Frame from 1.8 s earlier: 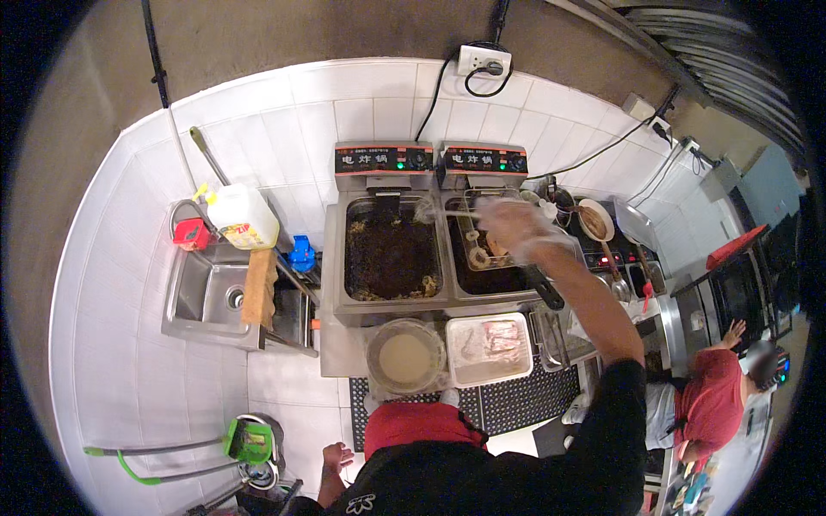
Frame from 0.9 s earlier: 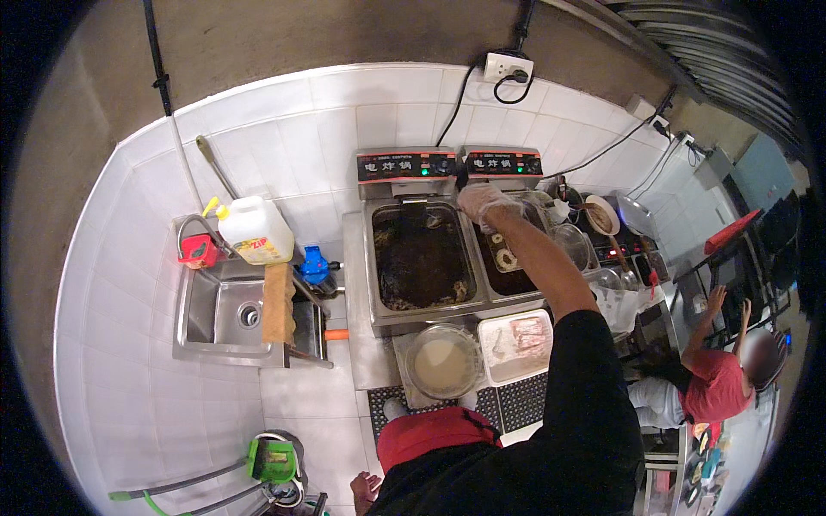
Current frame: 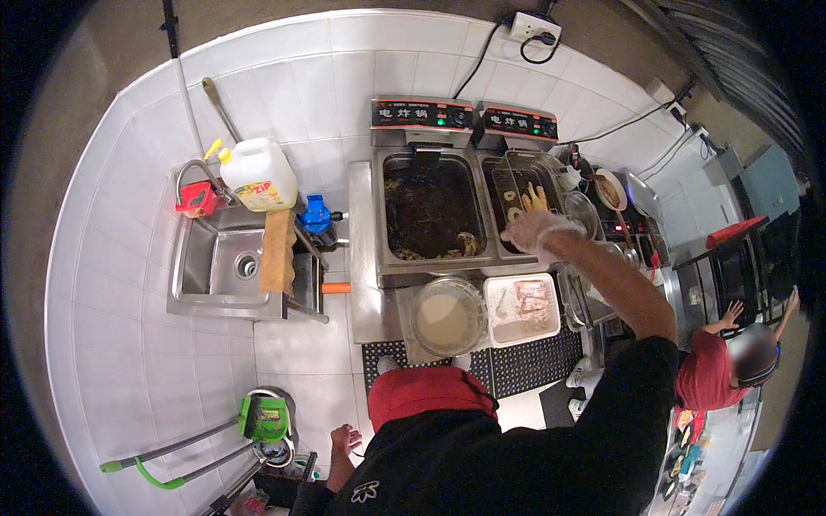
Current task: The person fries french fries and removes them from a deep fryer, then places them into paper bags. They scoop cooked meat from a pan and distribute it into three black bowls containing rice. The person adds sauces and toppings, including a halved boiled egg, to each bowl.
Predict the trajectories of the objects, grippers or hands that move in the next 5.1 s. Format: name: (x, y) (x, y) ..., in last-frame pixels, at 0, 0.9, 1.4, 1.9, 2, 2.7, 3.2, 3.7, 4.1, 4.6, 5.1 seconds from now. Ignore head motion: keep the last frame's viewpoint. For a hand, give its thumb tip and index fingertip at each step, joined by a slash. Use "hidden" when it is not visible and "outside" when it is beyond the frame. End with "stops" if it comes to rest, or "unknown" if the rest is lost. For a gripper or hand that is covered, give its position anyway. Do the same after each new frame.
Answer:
metal mesh skimmer: (488, 240) (413, 186) (420, 217) (437, 259) (440, 260) (600, 203) (581, 188) (494, 195) (418, 204) (460, 217) (437, 244)
left hand: (348, 423)/(352, 425) (342, 425)/(347, 427) (342, 417)/(347, 420) (342, 408)/(346, 409) (351, 411)/(355, 413) (405, 427)/(404, 425) (401, 430)/(402, 430) (365, 430)/(369, 428) (353, 434)/(358, 434) (334, 398)/(339, 397) (347, 420)/(351, 421)
right hand: (514, 241)/(517, 237) (415, 193)/(421, 198) (440, 234)/(450, 231) (465, 289)/(464, 289) (465, 286)/(463, 291) (605, 233)/(604, 226) (592, 213)/(590, 202) (427, 187)/(432, 187) (444, 213)/(451, 211) (496, 231)/(494, 225) (478, 257)/(481, 259)

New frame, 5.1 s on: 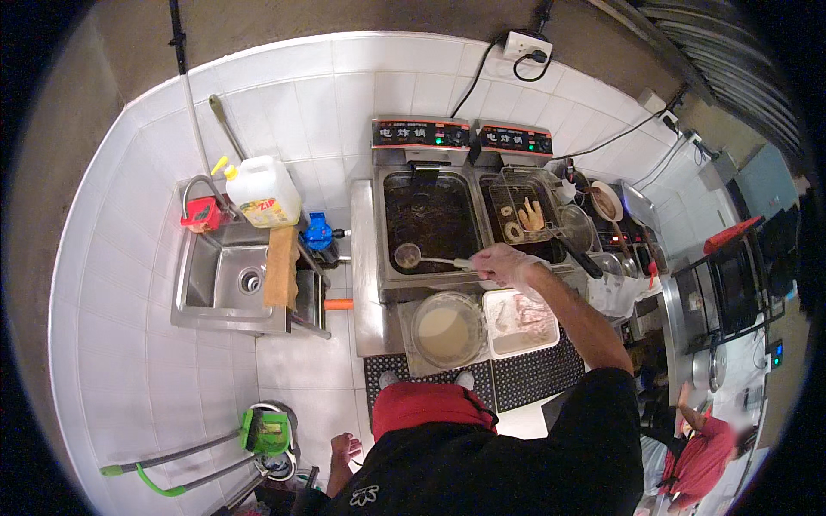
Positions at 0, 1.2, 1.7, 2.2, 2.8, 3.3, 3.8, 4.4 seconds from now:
metal mesh skimmer: (436, 259) (426, 215) (420, 239) (490, 257) (462, 262) (641, 226) (626, 258) hidden
left hand: (349, 433)/(353, 434) (340, 416)/(345, 417) (350, 444)/(353, 447) (333, 409)/(338, 409) (353, 413)/(359, 413) (383, 436)/(388, 438) (444, 422)/(442, 427) (537, 374)/(521, 377)
right hand: (476, 271)/(480, 273) (430, 223)/(434, 233) (449, 253)/(448, 247) (503, 273)/(504, 265) (480, 288)/(475, 294) (606, 243)/(605, 235) (586, 286)/(591, 273) (587, 355)/(588, 364)

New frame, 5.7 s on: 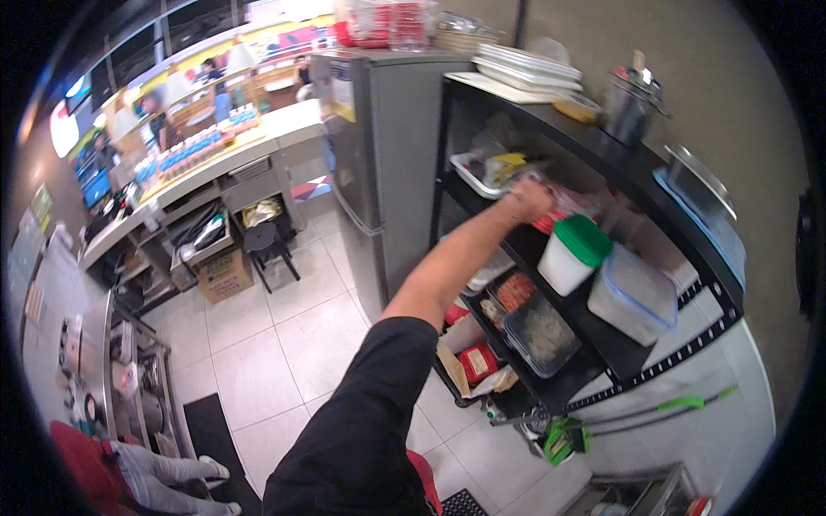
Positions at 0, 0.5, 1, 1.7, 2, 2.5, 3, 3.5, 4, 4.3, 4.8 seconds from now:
red basket with paper liner: (565, 209) (569, 203) (558, 182) (518, 392) outside hidden hidden hidden hidden hidden hidden
left hand: (538, 207)/(537, 203) (550, 190)/(557, 185) (527, 181)/(532, 174) (485, 423)/(498, 412) outside outside unknown
right hand: (482, 512)/(500, 511) (485, 490)/(502, 490) (477, 511)/(490, 515) (555, 473)/(529, 434) outside unknown

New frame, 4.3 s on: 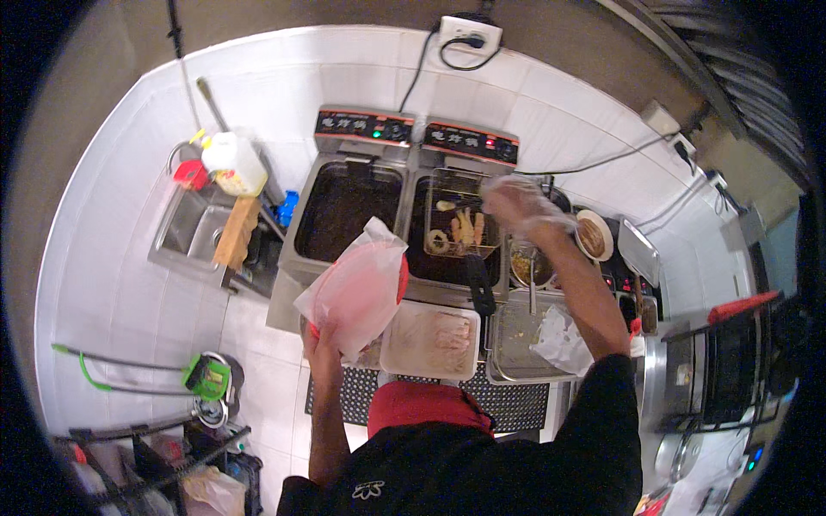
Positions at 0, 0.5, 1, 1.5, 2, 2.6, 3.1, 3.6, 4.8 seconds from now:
red basket with paper liner: (355, 289) (370, 281) (346, 286) (350, 285) (362, 281) (358, 278) (365, 269) (367, 276) (372, 272)
metal tongs: (467, 203) (406, 255) (456, 218) (472, 200) (418, 228) (474, 220) (424, 222) (448, 200) (392, 253)
small fried ring: (445, 205) (387, 263) (372, 267) (375, 265) hidden hidden hidden hidden hidden
large fried ring: (438, 240) (438, 240) (438, 240) (440, 203) (385, 258) (378, 256) (381, 246) (391, 253) (397, 243)
fried tempura stick: (457, 231) (457, 231) (457, 231) (457, 231) (457, 231) (457, 231) (391, 236) (373, 256) (370, 253)
fried tempura stick: (467, 227) (467, 227) (467, 227) (467, 227) (467, 227) (467, 227) hidden hidden (369, 250)
left hand: (332, 318)/(325, 304) (344, 306)/(341, 294) (323, 317)/(319, 300) (328, 320)/(324, 301) (338, 309)/(337, 296) (335, 311)/(334, 297) (348, 303)/(338, 285) (350, 308)/(344, 292) (358, 305)/(357, 287)
right hand: (494, 206)/(501, 199) (441, 260)/(443, 249) (477, 216)/(490, 211) (491, 209)/(501, 207) (450, 237)/(468, 234) (489, 215)/(501, 215) (454, 238)/(465, 234) (463, 217)/(482, 221) (423, 268)/(430, 260)

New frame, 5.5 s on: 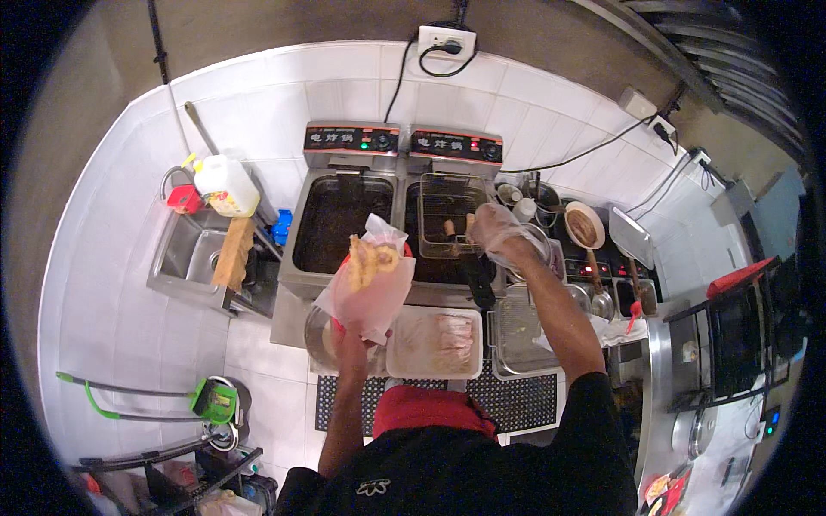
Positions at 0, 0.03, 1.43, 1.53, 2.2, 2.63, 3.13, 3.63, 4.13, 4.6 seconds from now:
red basket with paper liner: (368, 281) (369, 281) (369, 268) (367, 271) (374, 277) (371, 311) (410, 349) (450, 392) (459, 368) (479, 343)
metal tongs: (466, 235) (467, 235) (474, 227) (477, 219) (473, 245) (537, 327) (538, 335) (539, 343) stops
large fried ring: (385, 257) (386, 257) (376, 244) (374, 246) (389, 254) hidden hidden hidden (467, 340) (489, 321)
fried tempura stick: (449, 228) (451, 229) (385, 257) (385, 260) (395, 272) hidden hidden hidden hidden hidden
fried tempura stick: (470, 226) (470, 226) (470, 226) (466, 214) (394, 283) hidden hidden hidden hidden hidden
left hand: (355, 314)/(348, 299) (357, 315)/(349, 300) (372, 309)/(351, 295) (368, 310)/(348, 296) (366, 317)/(352, 299) (349, 342)/(340, 321) (399, 383)/(383, 365) (455, 425)/(432, 408) (454, 402)/(435, 385) (467, 381)/(452, 363)
right hand: (470, 234)/(484, 227) (472, 231)/(485, 226) (485, 220)/(496, 219) (494, 215)/(503, 213) (515, 269)/(514, 234) (537, 351)/(544, 346) (512, 286)/(521, 282) (546, 280)/(543, 277) (544, 290)/(547, 289) (539, 281)/(532, 288)

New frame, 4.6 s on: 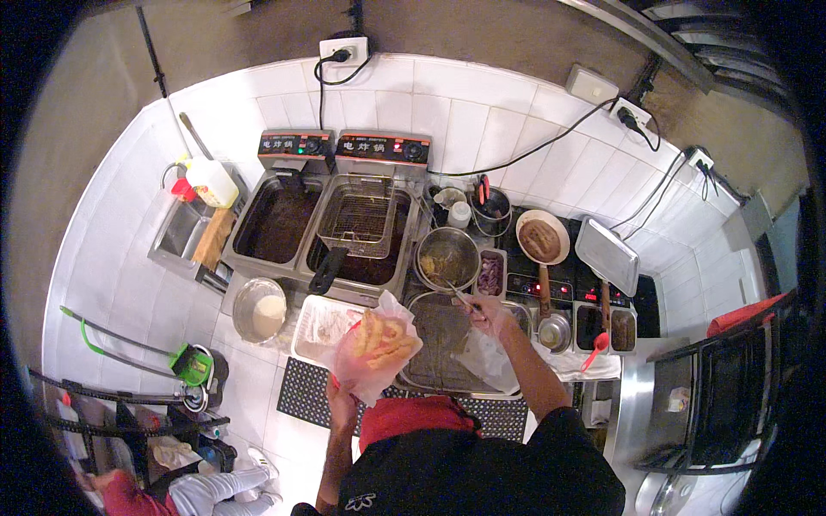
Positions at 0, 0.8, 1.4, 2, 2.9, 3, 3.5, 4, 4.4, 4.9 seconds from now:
metal mesh skimmer: (449, 284) (483, 325) (473, 325) (459, 288) hidden hidden hidden hidden (428, 285) (428, 285)
red basket with paper liner: (377, 348) (431, 304) (436, 312) (391, 345) (553, 461) (571, 487) outside outside stops
left hand: (353, 382)/(346, 361) (413, 329)/(408, 313) (414, 332)/(409, 314) (367, 362)/(366, 345) (506, 442)/(511, 432) (529, 470)/(533, 462) (550, 504)/(548, 497) (511, 454)/(508, 451) (527, 382)/(520, 373) (535, 299)/(522, 288)
right hand: (467, 297)/(460, 304) (506, 357)/(505, 348) (493, 355)/(495, 330) (465, 295)/(461, 303) (518, 469)/(522, 457) (538, 490)/(541, 481) outside outside (557, 490)/(554, 490) (578, 404)/(581, 399)

